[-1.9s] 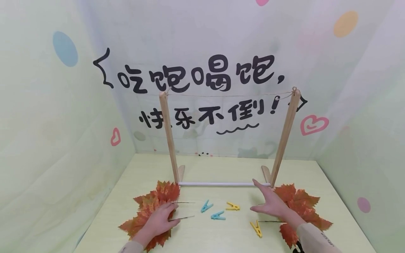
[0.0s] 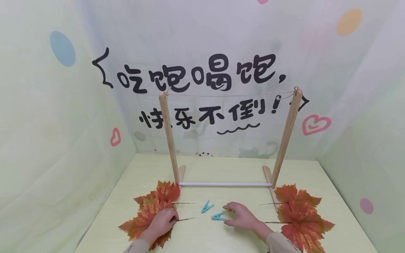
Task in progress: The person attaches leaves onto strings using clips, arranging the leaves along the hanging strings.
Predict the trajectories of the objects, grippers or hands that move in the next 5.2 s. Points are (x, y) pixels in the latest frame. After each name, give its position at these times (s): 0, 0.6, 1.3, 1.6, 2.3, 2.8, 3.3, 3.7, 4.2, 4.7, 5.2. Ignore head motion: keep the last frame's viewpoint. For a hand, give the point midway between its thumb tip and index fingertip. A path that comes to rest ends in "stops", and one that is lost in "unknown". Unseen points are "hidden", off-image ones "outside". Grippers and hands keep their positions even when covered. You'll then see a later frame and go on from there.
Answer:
red-orange maple leaf: (140, 226) (140, 226) (142, 231) (150, 234) (159, 220) (162, 207) (166, 192) (171, 179) (177, 167) (183, 151) (187, 142)
blue clothespin: (218, 217) (217, 218) (217, 219) (218, 217) (224, 201) (227, 191) (227, 179) (228, 170) (227, 156) (223, 134) (214, 116)
left hand: (172, 220) (172, 219) (172, 218) (172, 212) (172, 194) (172, 183) (175, 165) (178, 153) (180, 141) (179, 124) (180, 114)
right hand: (217, 213) (215, 217) (215, 218) (217, 215) (221, 200) (224, 190) (225, 179) (226, 170) (227, 155) (222, 133) (214, 116)

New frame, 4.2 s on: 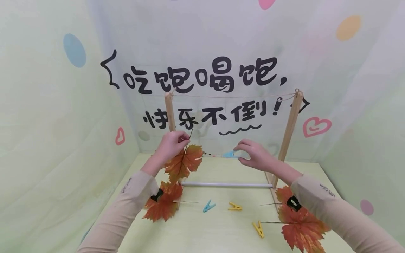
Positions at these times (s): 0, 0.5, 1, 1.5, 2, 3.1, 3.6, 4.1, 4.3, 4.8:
red-orange maple leaf: (183, 161) (188, 146) (191, 139) (193, 137) (193, 137) (194, 134) (193, 132) (193, 133) stops
blue clothespin: (229, 155) (225, 133) (216, 116) (209, 103) (203, 93) (196, 94) (192, 95) stops
left hand: (184, 140) (183, 123) (185, 114) (185, 113) (186, 113) (185, 112) (184, 113) (183, 113) stops
right hand: (229, 154) (225, 133) (217, 116) (208, 101) (202, 92) (195, 91) (190, 92) (192, 91) (195, 92) (202, 100)

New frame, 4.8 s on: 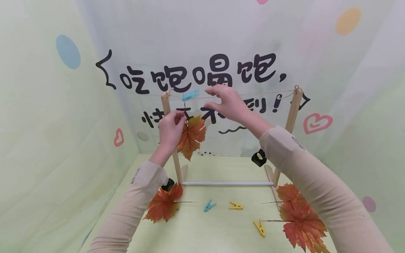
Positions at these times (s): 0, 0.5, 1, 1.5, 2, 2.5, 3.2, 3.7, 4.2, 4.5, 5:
red-orange maple leaf: (164, 202) (164, 202) (164, 202) (164, 202) (164, 202) (160, 198) (158, 202) (163, 207) (166, 207) (170, 206) (176, 202)
left hand: (179, 115) (181, 133) (181, 157) (182, 181) (182, 195) (181, 201) (179, 200) (178, 195) (179, 194) (179, 193) (181, 183)
right hand: (198, 99) (209, 118) (220, 143) (222, 170) (219, 185) (215, 191) (210, 196) (205, 202) (206, 204) (207, 206) (211, 197)

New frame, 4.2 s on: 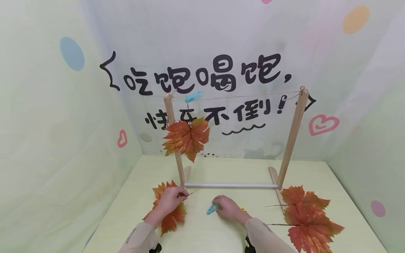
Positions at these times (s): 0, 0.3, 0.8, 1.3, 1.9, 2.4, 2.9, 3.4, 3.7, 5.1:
red-orange maple leaf: (168, 210) (172, 209) (179, 205) (183, 197) (192, 181) (206, 168) (214, 157) (220, 145) (221, 142) (219, 137)
blue clothespin: (212, 209) (212, 210) (217, 202) (223, 184) (237, 156) (245, 138) (246, 124) (243, 114) (242, 108) (222, 96)
left hand: (182, 196) (182, 195) (184, 185) (186, 176) (192, 158) (201, 142) (206, 126) (212, 114) (213, 112) (210, 110)
right hand: (209, 206) (210, 208) (214, 199) (221, 180) (234, 154) (243, 137) (246, 123) (243, 114) (240, 109) (222, 95)

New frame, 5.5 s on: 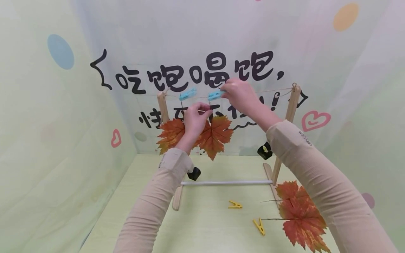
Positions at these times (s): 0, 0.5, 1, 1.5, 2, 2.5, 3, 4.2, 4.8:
left hand: (205, 109) (204, 107) (203, 108) (203, 112) (211, 129) (217, 146) (229, 162) (255, 192) (265, 206)
right hand: (214, 94) (214, 94) (216, 93) (227, 98) (240, 116) (247, 137) (259, 153) (275, 182) (275, 188)

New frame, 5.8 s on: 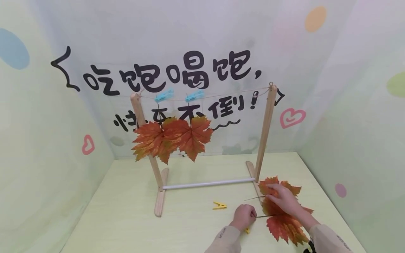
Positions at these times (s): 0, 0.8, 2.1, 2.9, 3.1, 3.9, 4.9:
red-orange maple leaf: (285, 221) (280, 212) (268, 208) (242, 199) (224, 200) (188, 201) (182, 209)
left hand: (247, 216) (247, 202) (242, 186) (224, 173) (215, 172) (179, 175) (175, 184)
right hand: (258, 190) (260, 186) (259, 170) (252, 165) (248, 166) (220, 191) (206, 205)

